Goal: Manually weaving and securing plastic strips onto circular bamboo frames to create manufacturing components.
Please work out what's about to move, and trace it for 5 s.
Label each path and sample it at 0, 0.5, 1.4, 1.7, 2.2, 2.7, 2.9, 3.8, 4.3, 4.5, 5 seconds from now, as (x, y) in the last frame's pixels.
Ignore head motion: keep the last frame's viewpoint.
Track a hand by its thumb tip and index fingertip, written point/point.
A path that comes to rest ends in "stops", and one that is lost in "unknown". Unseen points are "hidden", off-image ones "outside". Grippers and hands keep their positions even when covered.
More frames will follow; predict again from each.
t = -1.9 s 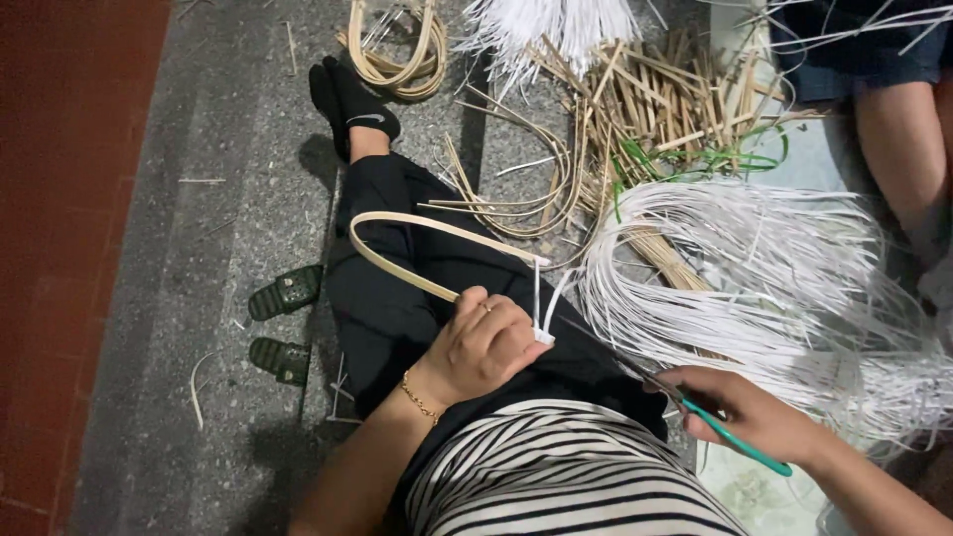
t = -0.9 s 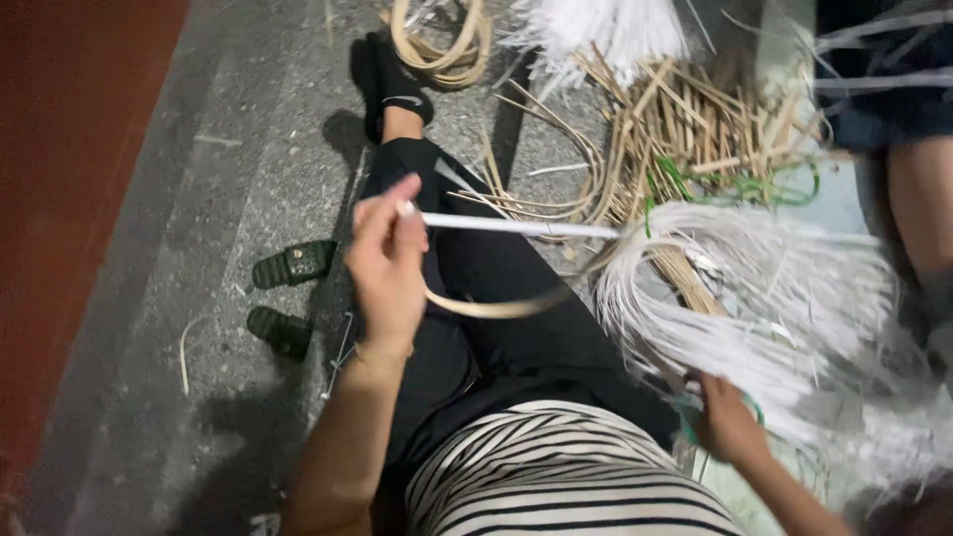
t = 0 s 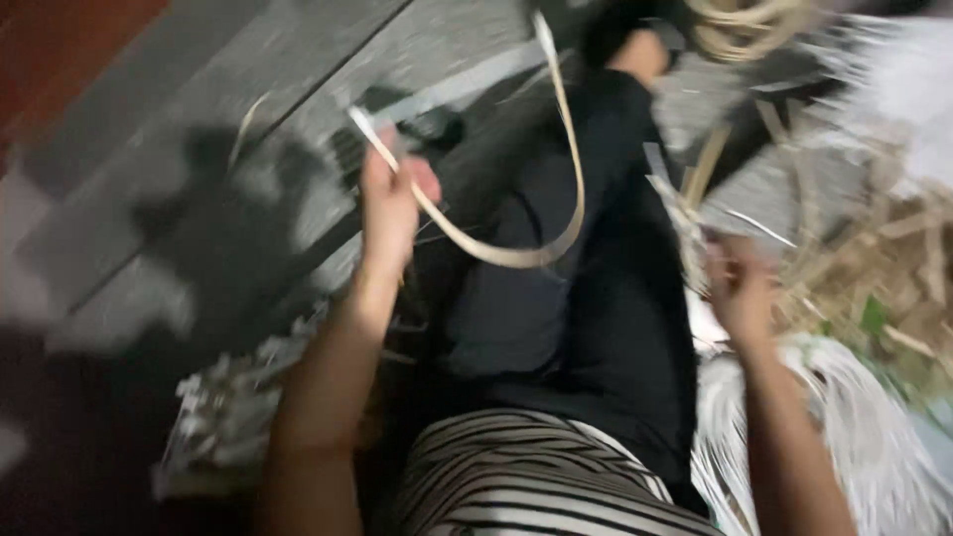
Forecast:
U-shaped bamboo frame with white-wrapped crossbar: (521, 259) (409, 250) hidden hidden hidden hidden hidden hidden hidden hidden hidden
U-shaped bamboo strip: (730, 246) (745, 266) (441, 346) (565, 387) (560, 382) (581, 367) (588, 362) (500, 326) (445, 256) (465, 244) (457, 253)
short bamboo crosspiece with bent ends: hidden hidden hidden hidden hidden (947, 283) outside (655, 281) (626, 303) (610, 315) (608, 307)
left hand: (406, 166)/(388, 131) (387, 253)/(364, 250) (568, 189)/(555, 179) (584, 222)/(582, 217) (549, 223)/(542, 222) (561, 218)/(557, 215) (563, 217)/(561, 212) (613, 249)/(618, 220) (608, 228)/(617, 218) (609, 234)/(620, 226) (629, 265)/(634, 258)
right hand: (720, 252)/(710, 236) (732, 278)/(732, 273) (736, 335)/(717, 327) (843, 302)/(838, 301) (874, 253)/(892, 246) (949, 277)/(937, 284) outside (658, 276)/(635, 276) (623, 306)/(612, 308) (605, 318)/(597, 320) (597, 313)/(590, 318)

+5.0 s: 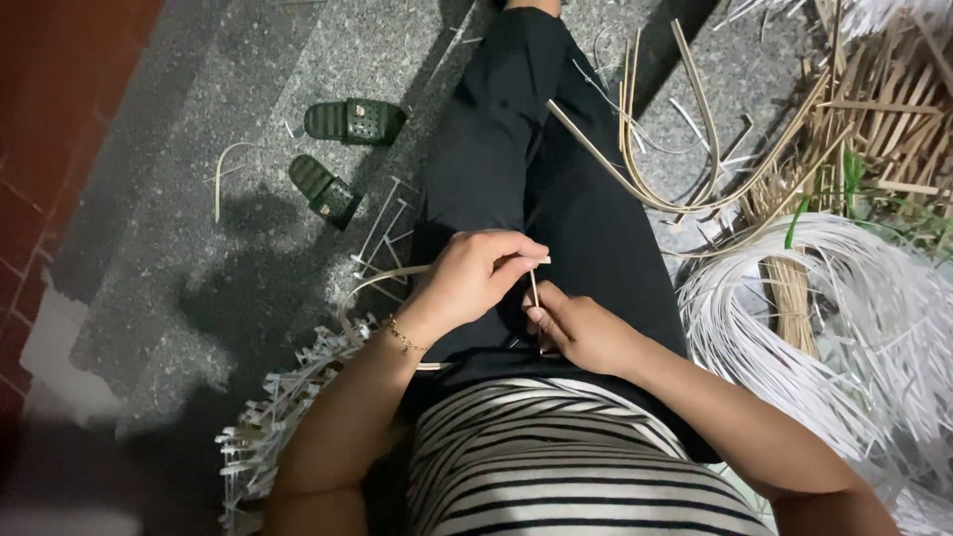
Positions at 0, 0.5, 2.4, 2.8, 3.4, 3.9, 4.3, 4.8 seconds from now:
U-shaped bamboo strip: (351, 298) (388, 300) (369, 316) (363, 321) (358, 325) (357, 314) (355, 323) (363, 311)
short bamboo crosspiece with bent ends: (536, 302) (544, 298) (547, 311) (549, 315) stops
long white plastic strip: hidden hidden (588, 170) (627, 155) (574, 178) (554, 161) (593, 189) (601, 211)
left hand: (536, 259)/(544, 248) (545, 265)/(543, 245) (545, 251)/(543, 244) (553, 264)/(551, 248) (552, 274)/(556, 261) (557, 272)/(566, 255) (552, 269)/(554, 263) (564, 272)/(552, 268)
right hand: (531, 309)/(531, 312) (554, 323)/(552, 302) unknown

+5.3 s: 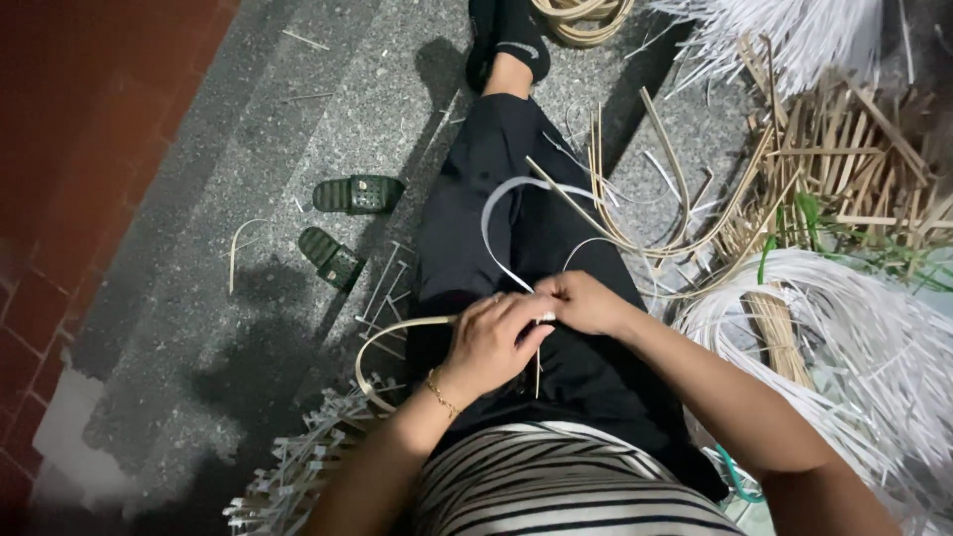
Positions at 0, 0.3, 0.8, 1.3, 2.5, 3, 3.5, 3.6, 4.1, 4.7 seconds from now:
U-shaped bamboo strip: (359, 365) (362, 359) (363, 367) (356, 378) (397, 424) (362, 371) (350, 370) (349, 369) (358, 380) (356, 373)
short bamboo crosspiece with bent ends: (538, 362) (535, 356) (535, 353) (537, 358) (532, 349) (527, 345) (525, 344) (521, 345) (530, 353) (523, 348)
long white plastic strip: (509, 186) (535, 182) (576, 247) (568, 241) (590, 238) (624, 284) (653, 293) (646, 290) (571, 201) (606, 376)
left hand: (549, 325)/(544, 314) (545, 311)/(539, 306) (535, 308)/(535, 302) (532, 317)/(536, 306) (521, 307)/(518, 301) (512, 297)/(512, 296) (524, 300)/(509, 297) (523, 302)/(507, 296) (516, 310)/(516, 306) (507, 306)/(503, 303)
right hand: (535, 304)/(533, 308) (554, 299)/(550, 278) (550, 360)/(554, 351) (554, 340)/(562, 345) (523, 312)/(520, 304) (739, 302)/(734, 298) (692, 324)/(685, 337) (582, 307)/(577, 332) (514, 275)/(524, 289) (550, 302)/(549, 333)

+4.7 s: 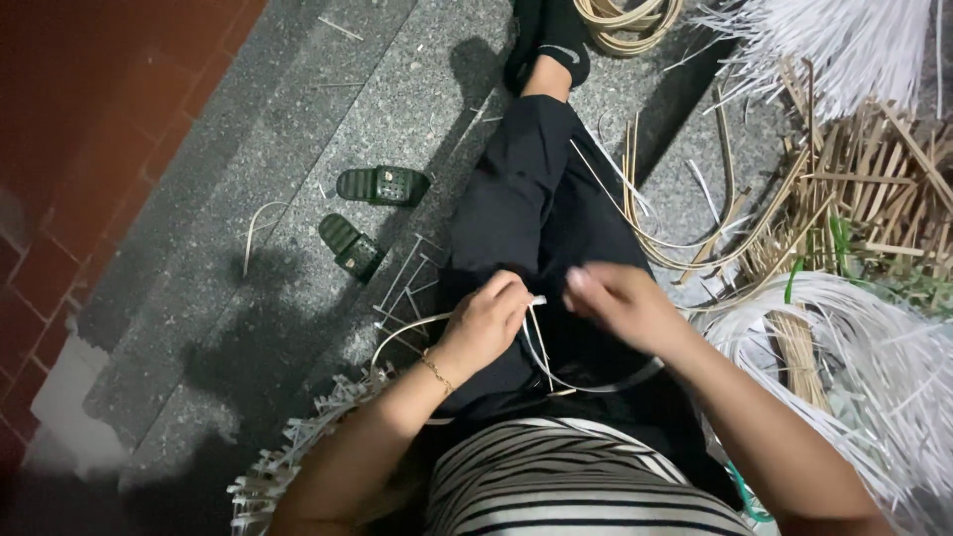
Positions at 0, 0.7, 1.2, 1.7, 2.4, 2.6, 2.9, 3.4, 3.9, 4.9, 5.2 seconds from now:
U-shaped bamboo strip: (375, 362) (393, 421) (383, 406) (397, 400) (410, 396) (395, 400) (386, 407) (398, 397) (394, 398) (396, 407) (566, 400)
short bamboo crosspiece with bent ends: (542, 348) (525, 342) (555, 318) (595, 284) (596, 335) (581, 347) (587, 345) (597, 341) (584, 355) (599, 316) (544, 289)
long white plastic strip: (625, 383) (714, 286) (672, 224) (679, 261) (537, 298) (535, 298) (654, 241) (735, 327) (544, 310) (644, 386) (689, 408)
left hand: (529, 306)/(524, 303) (511, 290)/(501, 284) (515, 282)/(517, 278) (508, 293)/(508, 281) (509, 324)/(505, 311) (510, 313)/(508, 307) (505, 290)/(501, 288) (516, 325)/(514, 316) (524, 331)/(519, 324) (527, 324)/(521, 314) (493, 294)/(481, 293)
right hand: (572, 305)/(568, 336) (811, 267)/(800, 264) (560, 265)/(543, 244) (521, 324)/(508, 313) (531, 302)/(538, 312) (539, 306)/(537, 314) (535, 333)/(541, 319) (565, 278)/(558, 273) (557, 308)/(555, 305) (550, 374)/(528, 353) (663, 372)/(659, 338)

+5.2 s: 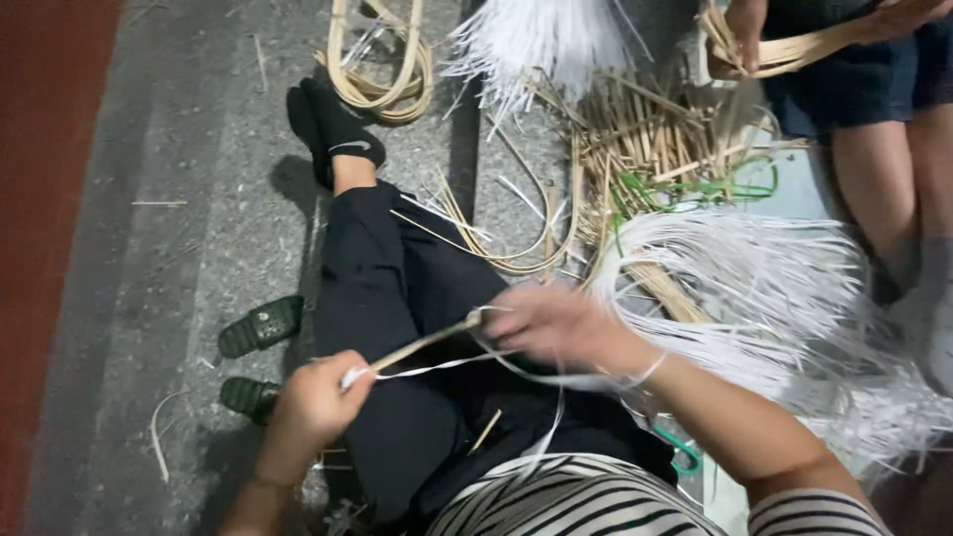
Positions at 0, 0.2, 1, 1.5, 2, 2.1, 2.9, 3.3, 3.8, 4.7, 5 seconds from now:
U-shaped bamboo strip: (485, 430) (491, 428) (476, 440) (348, 526) outside outside (308, 532) outside outside outside outside
short bamboo crosspiece with bent ends: (418, 344) (443, 349) (412, 391) (498, 431) (456, 351) (464, 360) (487, 380) (435, 381) (469, 378) (494, 394) (498, 383)
long white plastic strip: (573, 381) (638, 321) (561, 353) (438, 420) (437, 405) (435, 421) (432, 418) (456, 379) (425, 363) (432, 360) (454, 419)
left hand: (373, 375)/(364, 379) (378, 377)/(374, 379) (341, 419)/(333, 413) (420, 426)/(413, 420) (403, 382)/(397, 378) (402, 381)/(400, 377) (407, 394)/(406, 389) (409, 391)/(398, 394) (417, 400)/(404, 399) (431, 414)/(424, 412) (428, 395)/(420, 400)
right hand: (532, 366)/(509, 341) (815, 181)/(800, 175) (746, 349)/(765, 346) (441, 389)/(439, 395) (460, 429)/(464, 420) (462, 440)/(459, 438) (451, 426)/(445, 425) (461, 390)/(463, 391) (449, 358)/(457, 359) (448, 354)/(451, 361) (480, 430)/(467, 434)

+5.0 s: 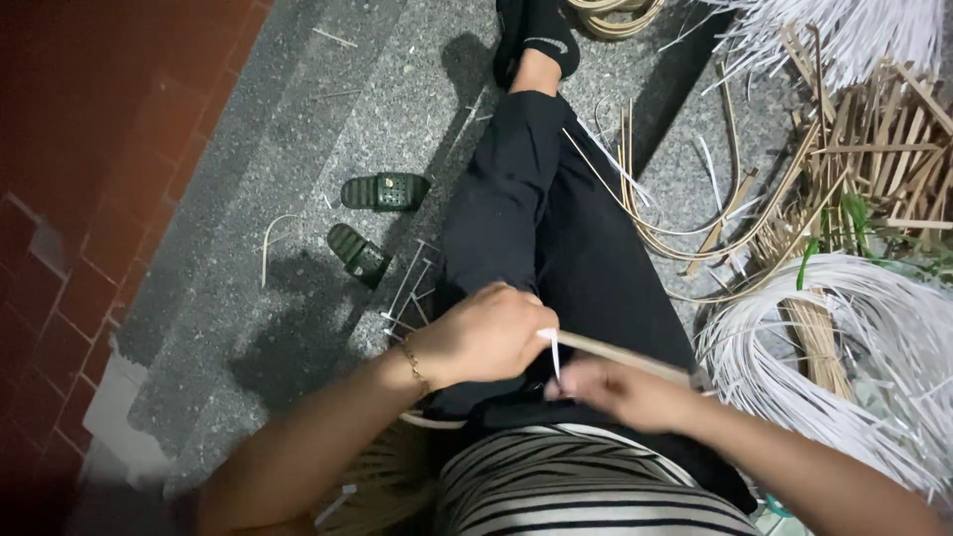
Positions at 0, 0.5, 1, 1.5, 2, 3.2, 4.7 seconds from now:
U-shaped bamboo strip: (407, 417) (429, 420) (426, 425) (424, 428) (418, 430) (386, 347) (413, 429)
short bamboo crosspiece with bent ends: (622, 356) (606, 397) (602, 370) (602, 355) (566, 340) (616, 385) (574, 336)
long white plastic strip: (557, 366) (559, 335) (563, 311) (566, 324) (585, 347) (570, 325) (577, 356)
left hand: (547, 333)/(535, 334) (545, 381)/(529, 375) (540, 358)/(528, 352) (542, 349)/(527, 345) (539, 343)/(524, 343) (557, 372)/(542, 363) (539, 343)/(526, 343)
right hand: (575, 388)/(557, 385) (565, 343)/(576, 355) (585, 301)/(583, 317) (591, 346)/(581, 342) (596, 367)/(577, 366) (582, 332)/(580, 342) (596, 362)/(585, 367)

